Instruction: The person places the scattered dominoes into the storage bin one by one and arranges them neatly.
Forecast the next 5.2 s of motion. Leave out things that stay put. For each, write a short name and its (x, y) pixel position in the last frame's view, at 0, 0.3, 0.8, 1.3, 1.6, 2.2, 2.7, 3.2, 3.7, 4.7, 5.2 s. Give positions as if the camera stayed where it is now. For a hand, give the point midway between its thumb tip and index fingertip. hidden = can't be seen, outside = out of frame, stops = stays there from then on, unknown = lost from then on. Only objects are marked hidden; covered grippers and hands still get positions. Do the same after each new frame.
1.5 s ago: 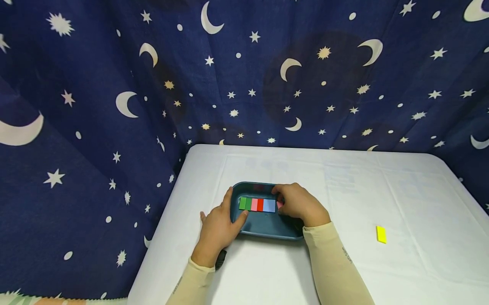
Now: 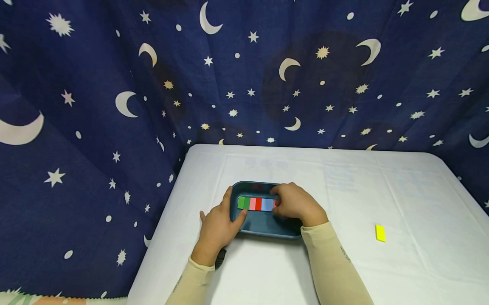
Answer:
right hand: (280, 203) (278, 203) (278, 202) (298, 195) (334, 202) (384, 231) (393, 237) (392, 239) (392, 242) (391, 241) (386, 235)

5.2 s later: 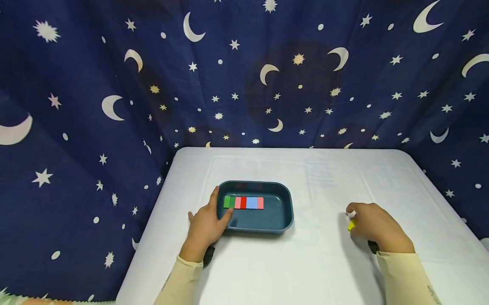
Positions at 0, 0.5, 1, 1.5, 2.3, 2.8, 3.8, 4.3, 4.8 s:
yellow domino: (351, 225) (309, 203) (270, 184) (248, 183) (257, 195) (266, 200) stops
right hand: (360, 223) (317, 201) (276, 185) (255, 184) (262, 196) (271, 197) (271, 196) (269, 197) (265, 193)

